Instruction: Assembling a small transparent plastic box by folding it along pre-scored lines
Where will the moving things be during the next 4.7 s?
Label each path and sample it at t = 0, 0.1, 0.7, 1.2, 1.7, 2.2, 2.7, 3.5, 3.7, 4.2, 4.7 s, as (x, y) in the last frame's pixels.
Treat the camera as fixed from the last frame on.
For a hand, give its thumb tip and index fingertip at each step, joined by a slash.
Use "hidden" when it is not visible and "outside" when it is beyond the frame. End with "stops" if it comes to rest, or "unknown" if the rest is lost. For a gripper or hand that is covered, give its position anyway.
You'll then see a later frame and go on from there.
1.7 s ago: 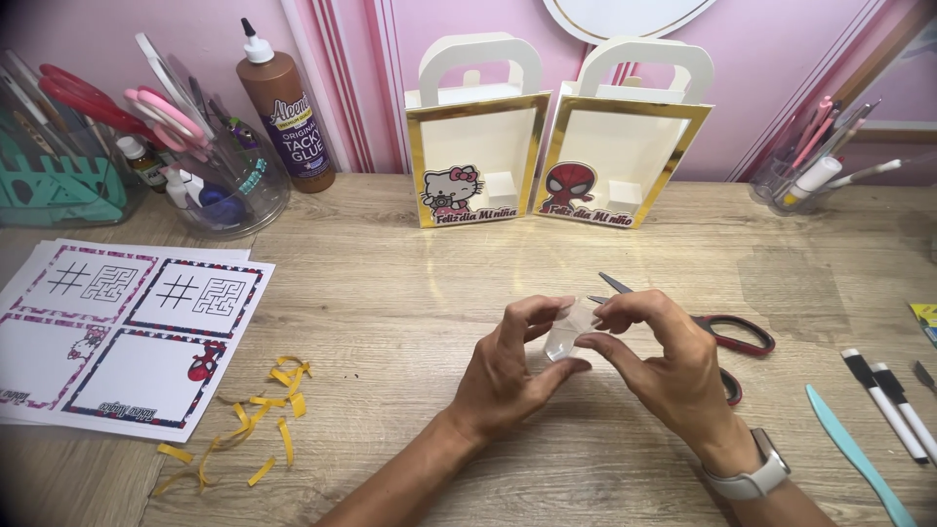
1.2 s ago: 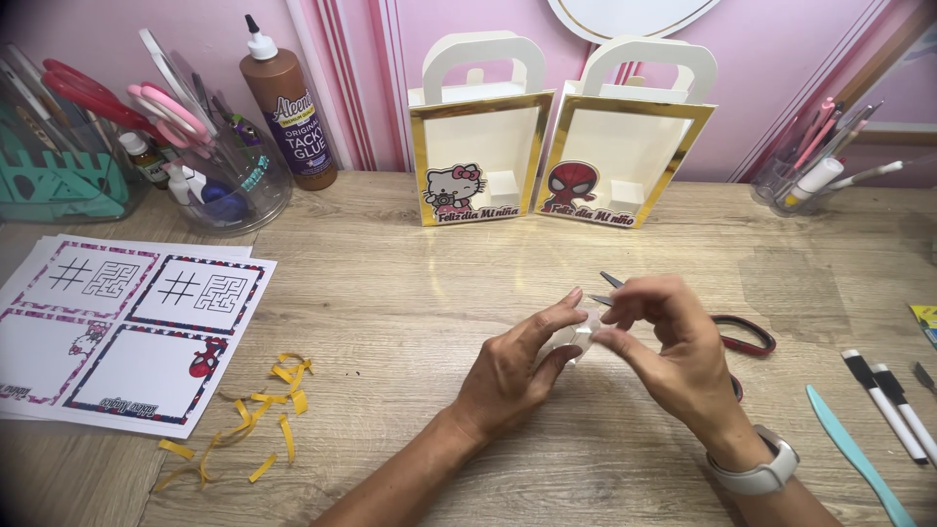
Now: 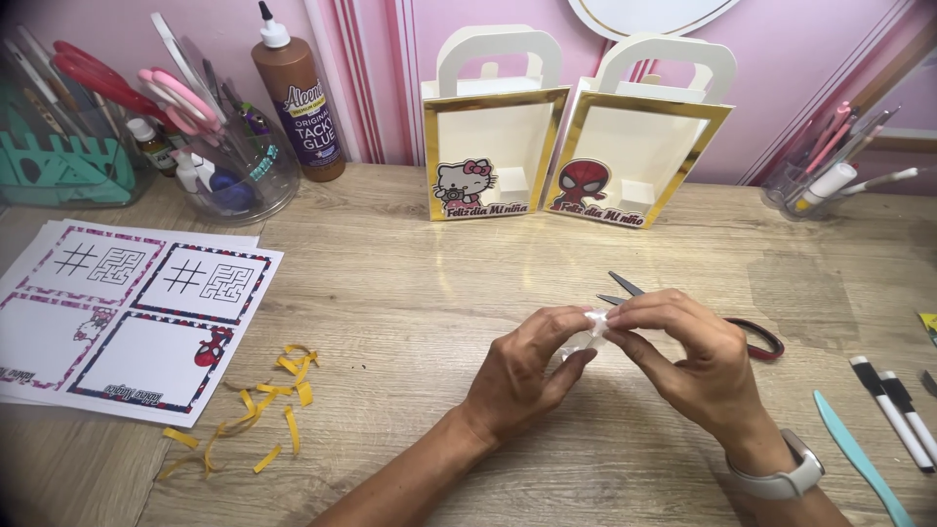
right hand: (607, 336)/(614, 327) (612, 337)/(613, 331) (607, 339)/(613, 344) (608, 339)/(614, 334) (615, 356)/(609, 334) (620, 351)/(607, 330) (611, 348)/(608, 331) (608, 347)/(605, 328) (611, 350)/(607, 335) (614, 355)/(611, 333) (607, 342)/(602, 326)

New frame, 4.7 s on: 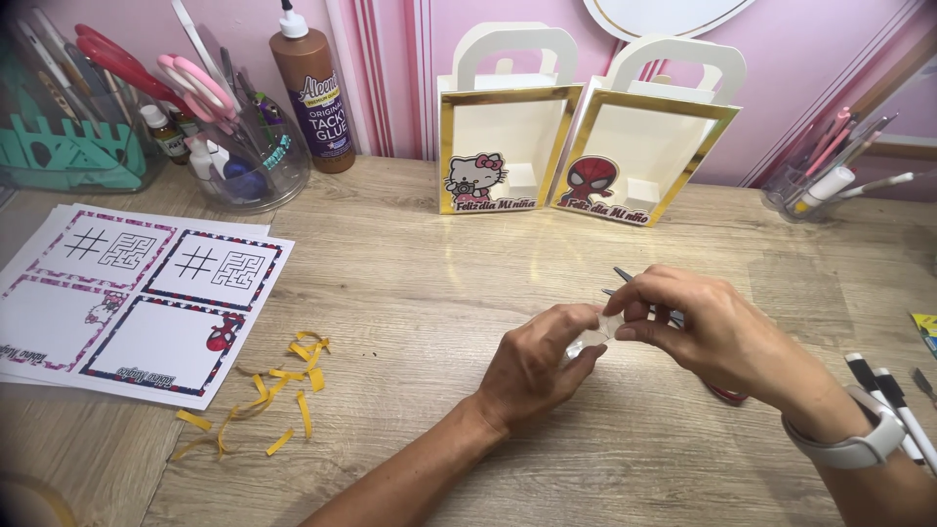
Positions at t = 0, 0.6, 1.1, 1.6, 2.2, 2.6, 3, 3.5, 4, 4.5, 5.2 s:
small transparent plastic box: (596, 334) (589, 331) (593, 336) (595, 345) (601, 346) (602, 348) (601, 345) (600, 343) (600, 344) (592, 345) (560, 338)
left hand: (601, 345)/(594, 325) (598, 342)/(597, 308) (598, 350)/(607, 311) (598, 358)/(618, 324) (606, 362)/(616, 328) (606, 372)/(609, 356) (601, 361)/(625, 341) (602, 363)/(622, 345) (599, 366)/(623, 340) (611, 344)/(614, 348) (570, 380)/(561, 369)
right hand: (616, 334)/(611, 318) (616, 332)/(619, 324) (624, 343)/(623, 331) (634, 346)/(635, 352) (645, 362)/(635, 347) (642, 360)/(640, 349) (641, 354)/(633, 340) (642, 348)/(639, 350) (641, 352)/(634, 350) (636, 393)/(621, 371) (589, 358)/(580, 334)

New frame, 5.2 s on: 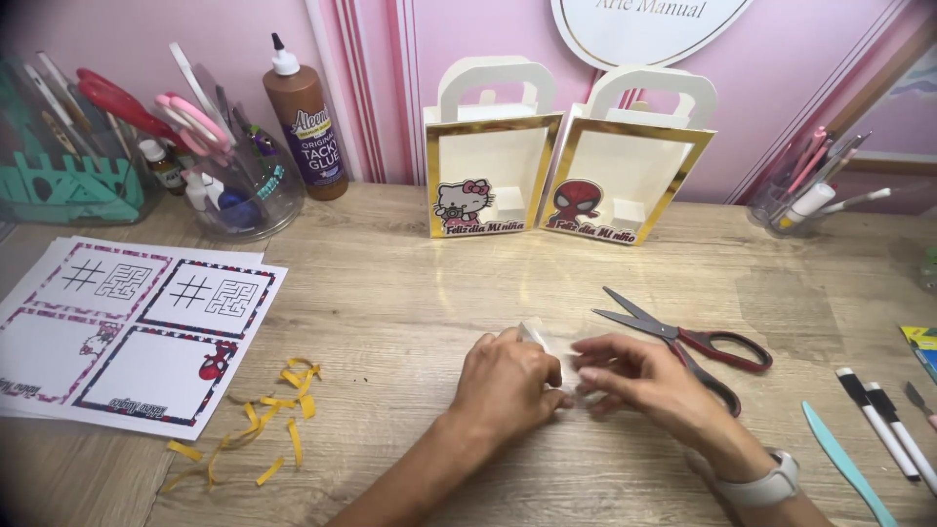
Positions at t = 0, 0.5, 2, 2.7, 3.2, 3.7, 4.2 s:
small transparent plastic box: (550, 356) (560, 320) (576, 300) (585, 299) (605, 289) (607, 289) (592, 295)
left hand: (562, 398)/(552, 387) (574, 361)/(573, 354) (572, 345)/(570, 337) (570, 347)/(575, 335) (569, 347)/(571, 322) (573, 346)/(576, 323) (583, 349)/(568, 347)
right hand: (579, 375)/(570, 351) (583, 342)/(575, 320) (587, 342)/(580, 316) (589, 341)/(581, 317) (603, 332)/(599, 307) (601, 330)/(603, 306) (595, 336)/(588, 312)

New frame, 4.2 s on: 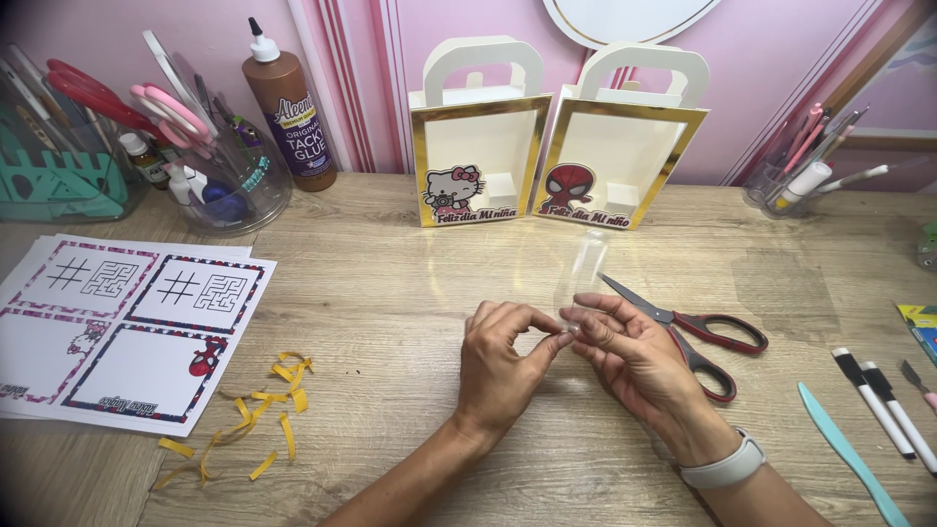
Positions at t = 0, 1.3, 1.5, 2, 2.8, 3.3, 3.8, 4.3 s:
small transparent plastic box: (583, 283) (581, 287) (576, 291) (576, 311) (561, 354) (557, 352) (571, 356) (570, 354)
left hand: (574, 337)/(559, 336) (548, 329)/(559, 327) (548, 334)/(558, 331) (566, 345)/(560, 340) (561, 344)/(572, 321) (553, 347)/(573, 322) (557, 349)/(581, 326) (564, 344)/(578, 329)
right hand: (587, 324)/(580, 300) (584, 315)/(575, 307) (586, 316)/(584, 283) (587, 318)/(580, 273) (555, 380)/(561, 325) (554, 381)/(557, 325) (588, 377)/(589, 325) (599, 352)/(593, 342)

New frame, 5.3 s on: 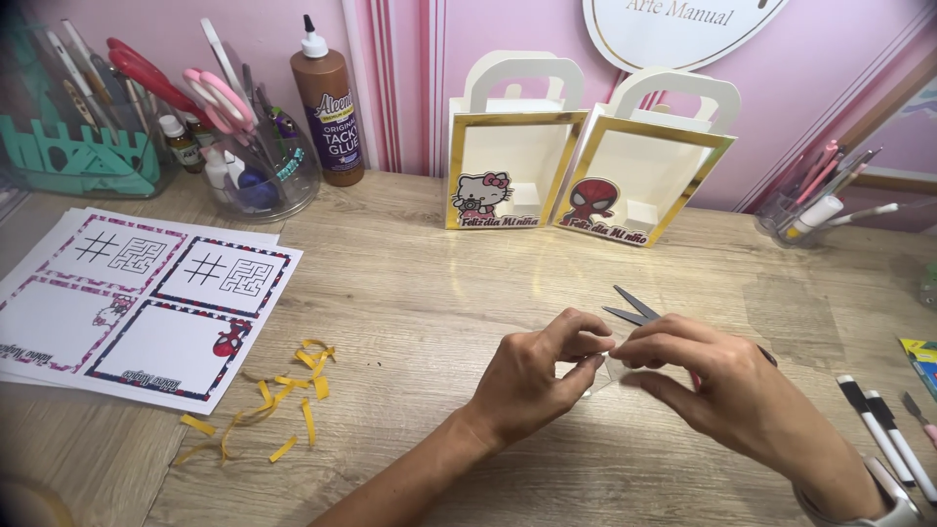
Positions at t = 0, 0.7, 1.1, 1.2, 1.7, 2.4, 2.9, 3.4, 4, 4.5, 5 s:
small transparent plastic box: (597, 372) (607, 377) (607, 377) (605, 375) (606, 379) (611, 376) (607, 375) (606, 376) (609, 377) stops
left hand: (598, 364)/(603, 337) (609, 374)/(610, 341) (611, 372)/(612, 339) (607, 370)/(608, 337) (610, 368)/(605, 337) (613, 370)/(607, 370) (604, 368)/(616, 366) (602, 367)/(609, 366) (609, 368)/(619, 371) (611, 380)/(624, 373) (613, 376)/(623, 373)
right hand: (624, 379)/(611, 364) (629, 382)/(626, 366) (629, 379)/(628, 367) (627, 377)/(622, 362) (627, 383)/(625, 362) (633, 378)/(617, 361) (638, 377)/(643, 379) (646, 373)/(618, 357) (640, 379)/(626, 359) (638, 389)/(640, 373) (631, 384)/(629, 371)

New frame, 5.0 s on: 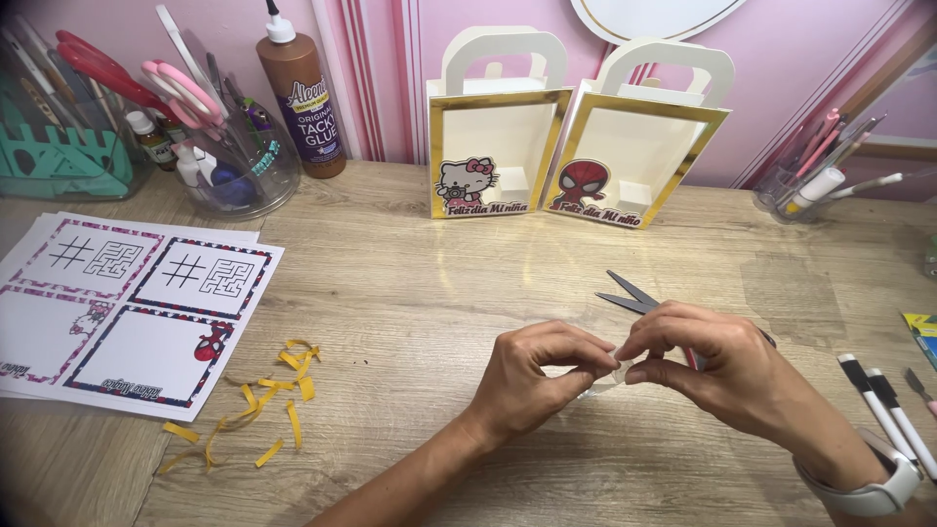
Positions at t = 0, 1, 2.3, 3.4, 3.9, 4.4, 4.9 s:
left hand: (604, 369)/(614, 367) (608, 375)/(617, 370) (612, 378)/(616, 367) (620, 385)/(614, 368) (621, 386)/(610, 372) (615, 376)/(608, 370) (617, 372)/(612, 369)
right hand: (623, 377)/(620, 364) (626, 385)/(623, 375) (646, 371)/(632, 371) (639, 374)/(625, 364) (631, 386)/(628, 373) (626, 382)/(626, 376) (637, 375)/(624, 366)

